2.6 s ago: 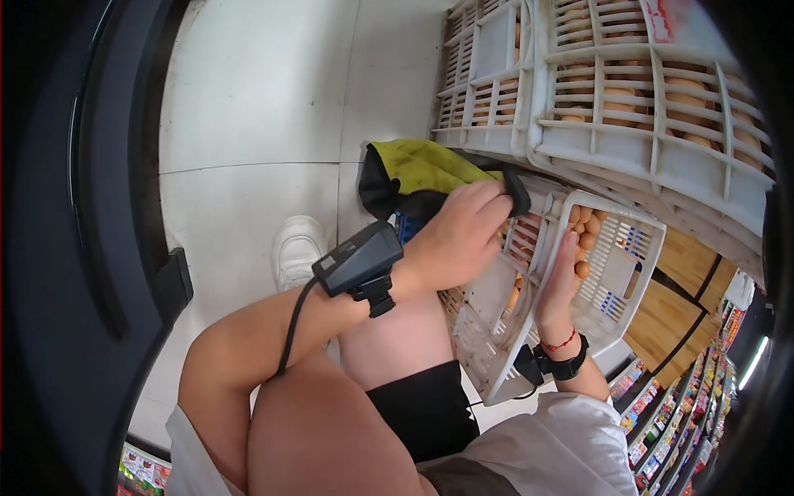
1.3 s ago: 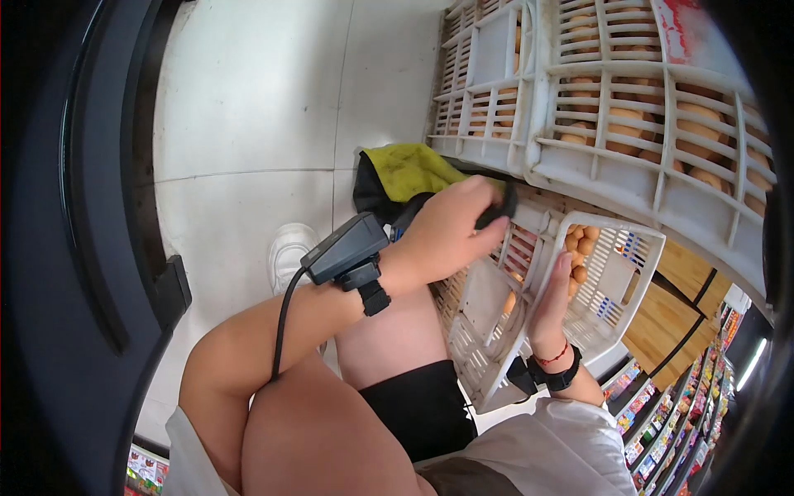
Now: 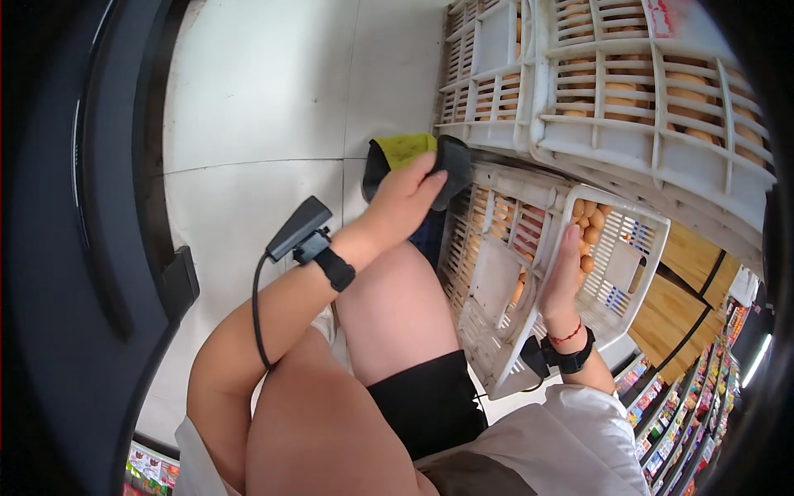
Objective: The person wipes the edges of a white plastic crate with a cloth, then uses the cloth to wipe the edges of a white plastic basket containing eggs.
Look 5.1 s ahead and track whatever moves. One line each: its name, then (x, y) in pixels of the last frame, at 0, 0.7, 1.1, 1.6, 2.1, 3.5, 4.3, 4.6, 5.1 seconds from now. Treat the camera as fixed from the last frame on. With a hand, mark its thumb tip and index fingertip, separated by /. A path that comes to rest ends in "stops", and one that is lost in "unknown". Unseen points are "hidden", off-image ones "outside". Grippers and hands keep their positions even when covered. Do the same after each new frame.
yellow-green and gray cloth: (416, 161) (347, 244) (373, 218) (383, 219) (380, 226) (399, 267) (401, 266) (383, 309) (405, 314)
left hand: (444, 176)/(447, 168) (303, 226)/(325, 185) (362, 219)/(381, 196) (445, 276)/(449, 263) (425, 275)/(426, 266) (426, 354)/(442, 351) (420, 332)/(420, 328) (407, 375)/(414, 367) (401, 305)/(408, 300)
right hand: (574, 225)/(546, 199) (571, 220)/(541, 209) (516, 353)/(529, 322) (497, 377)/(523, 355) (416, 309)/(419, 307) (413, 326)/(421, 311) (442, 333)/(444, 325) (440, 355)/(434, 353) (445, 343)/(454, 337)

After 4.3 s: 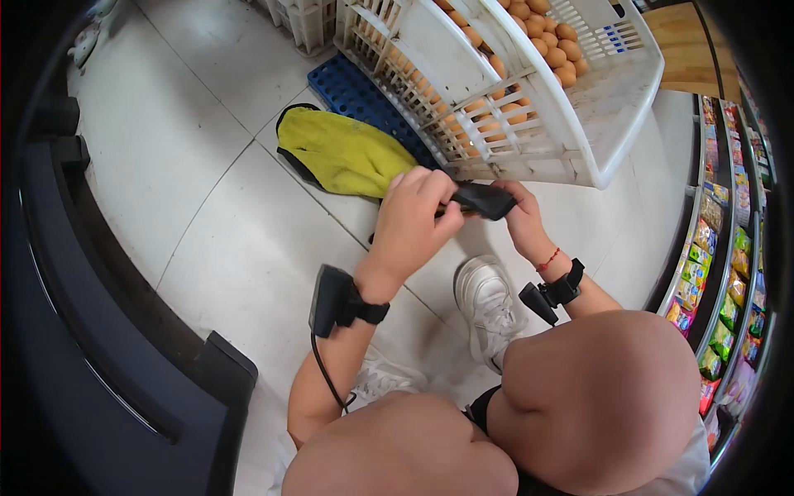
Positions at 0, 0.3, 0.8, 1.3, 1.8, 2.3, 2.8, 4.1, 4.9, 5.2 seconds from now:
yellow-green and gray cloth: (372, 164) (382, 217) (427, 209) (438, 197) (407, 197) (420, 192) (431, 203) (420, 194) (425, 194) (418, 202)
left hand: (454, 210)/(446, 203) (476, 270)/(470, 248) (406, 199)/(404, 185) (467, 182)/(458, 161) (463, 182)/(444, 175) (456, 180)/(453, 190) (453, 168)/(450, 174) (460, 172)/(446, 171) (478, 157)/(464, 171) (469, 171)/(457, 176)
right hand: (495, 202)/(489, 190) (508, 219)/(500, 225) (506, 207)/(509, 191) (498, 185)/(496, 171) (488, 179)/(481, 239) (495, 166)/(481, 192) (484, 168)/(466, 197) (482, 162)/(449, 198) (479, 169)/(449, 188) (470, 183)/(443, 211)

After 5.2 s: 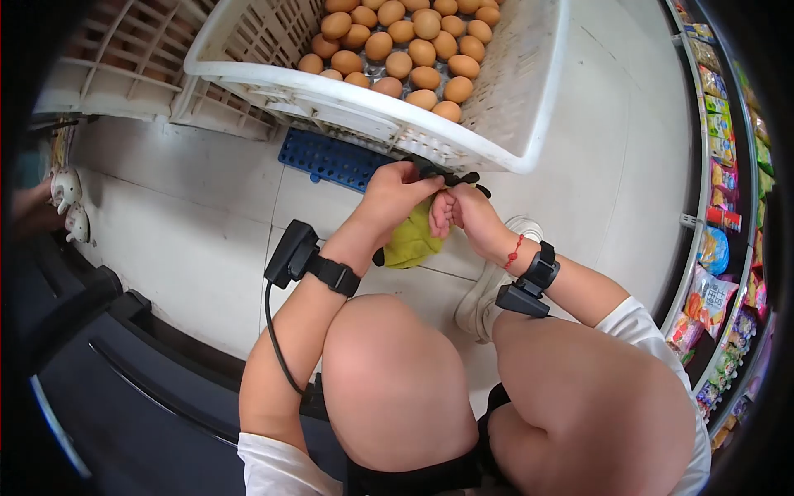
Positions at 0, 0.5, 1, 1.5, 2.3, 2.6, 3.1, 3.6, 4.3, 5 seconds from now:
yellow-green and gray cloth: (414, 226) (423, 218) (423, 216) (423, 217) (424, 215) (422, 216) (423, 214) (424, 216) (414, 224) (426, 215)
left hand: (443, 179)/(437, 185) (446, 175)/(442, 175) (444, 174)/(439, 177) (441, 169)/(431, 180) (440, 170)/(433, 176) (439, 172)/(433, 176) (436, 173)/(427, 182) (446, 177)/(437, 183) (420, 201)/(406, 201) (438, 177)/(443, 172)
right hand: (452, 183)/(440, 221) (454, 167)/(440, 208) (457, 174)/(444, 206) (453, 172)/(444, 206) (458, 166)/(449, 203) (455, 164)/(448, 203) (456, 164)/(449, 205) (461, 164)/(449, 210) (443, 193)/(449, 218) (477, 196)/(482, 186)

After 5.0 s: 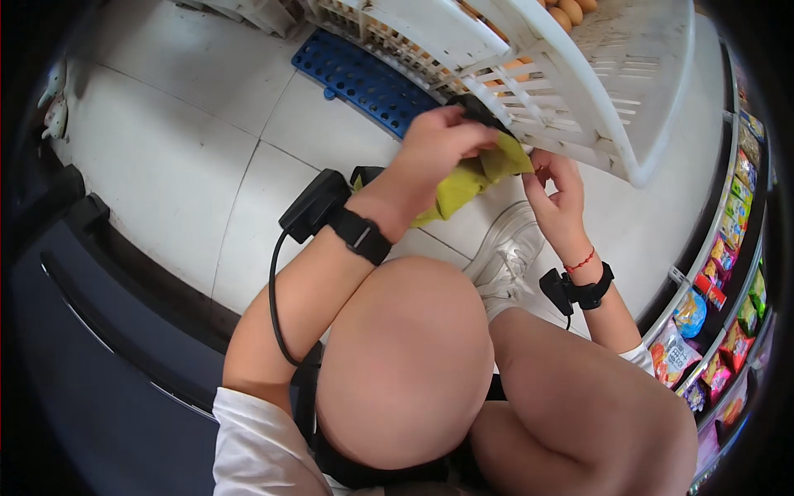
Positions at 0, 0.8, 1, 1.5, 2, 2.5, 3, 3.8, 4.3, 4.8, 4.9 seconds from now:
yellow-green and gray cloth: (462, 177) (450, 179) (447, 177) (430, 144) (432, 144) (436, 145) (440, 139) (442, 140) (441, 141) stops
left hand: (500, 139)/(501, 135) (429, 139)/(422, 146) (468, 162)/(459, 141) (489, 142)/(475, 121) (493, 142)/(478, 126) (490, 142)/(475, 129) (493, 144)/(478, 129) (495, 149)/(482, 135) stops
right hand: (523, 176)/(532, 167) (514, 177)/(517, 157) (512, 177)/(509, 162) (505, 143)/(512, 137) (515, 143)/(517, 145) (510, 143)/(508, 147) (516, 143)/(511, 147) (517, 151)/(521, 153) (514, 144)/(515, 153) (513, 134)/(520, 167) (506, 138)/(514, 166)

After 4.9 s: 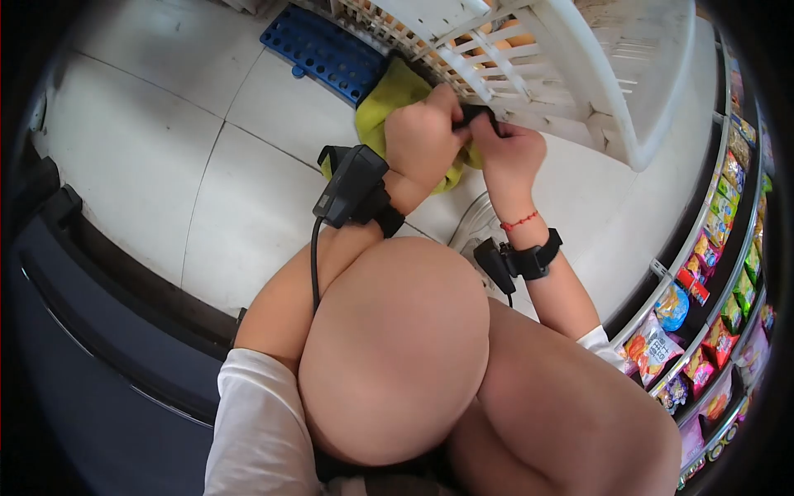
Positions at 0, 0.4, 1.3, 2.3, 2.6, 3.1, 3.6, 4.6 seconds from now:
left hand: (473, 131)/(455, 119) (470, 128)/(450, 116) (463, 126)/(447, 114) (452, 120)/(432, 110) (454, 125)/(433, 113) (445, 124)/(425, 110) (465, 123)/(451, 108) (456, 119)/(448, 107)
right hand: (480, 116)/(489, 146) (479, 117)/(481, 144) (476, 121)/(473, 137) (459, 115)/(467, 136) (468, 114)/(471, 137) (456, 119)/(464, 144) (473, 136)/(487, 158) (477, 139)/(482, 138)

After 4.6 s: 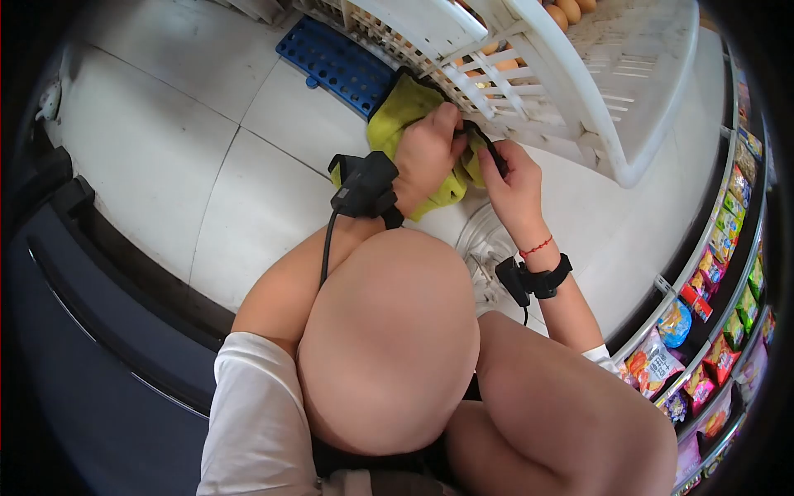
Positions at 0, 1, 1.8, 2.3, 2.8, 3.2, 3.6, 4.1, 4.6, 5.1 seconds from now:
yellow-green and gray cloth: (414, 139) (417, 154) (427, 192) (426, 190) (426, 189) (425, 190) (427, 187) (432, 193) (422, 184) (424, 187)
left hand: (462, 134)/(455, 122) (454, 147)/(434, 137) (443, 154)/(437, 137) (434, 151)/(430, 133) (429, 153)/(424, 133) (430, 154)/(424, 135) (427, 151)/(420, 134) (441, 172)/(432, 154) (429, 147)/(420, 126) (431, 154)/(423, 132)
right hand: (482, 153)/(487, 152) (465, 162)/(472, 159) (466, 125)/(461, 146) (465, 128)/(454, 133) (466, 126)/(454, 130) (464, 127)/(454, 130) (466, 127)/(452, 129) (470, 140)/(456, 156) (459, 121)/(442, 125) (461, 126)/(444, 128)

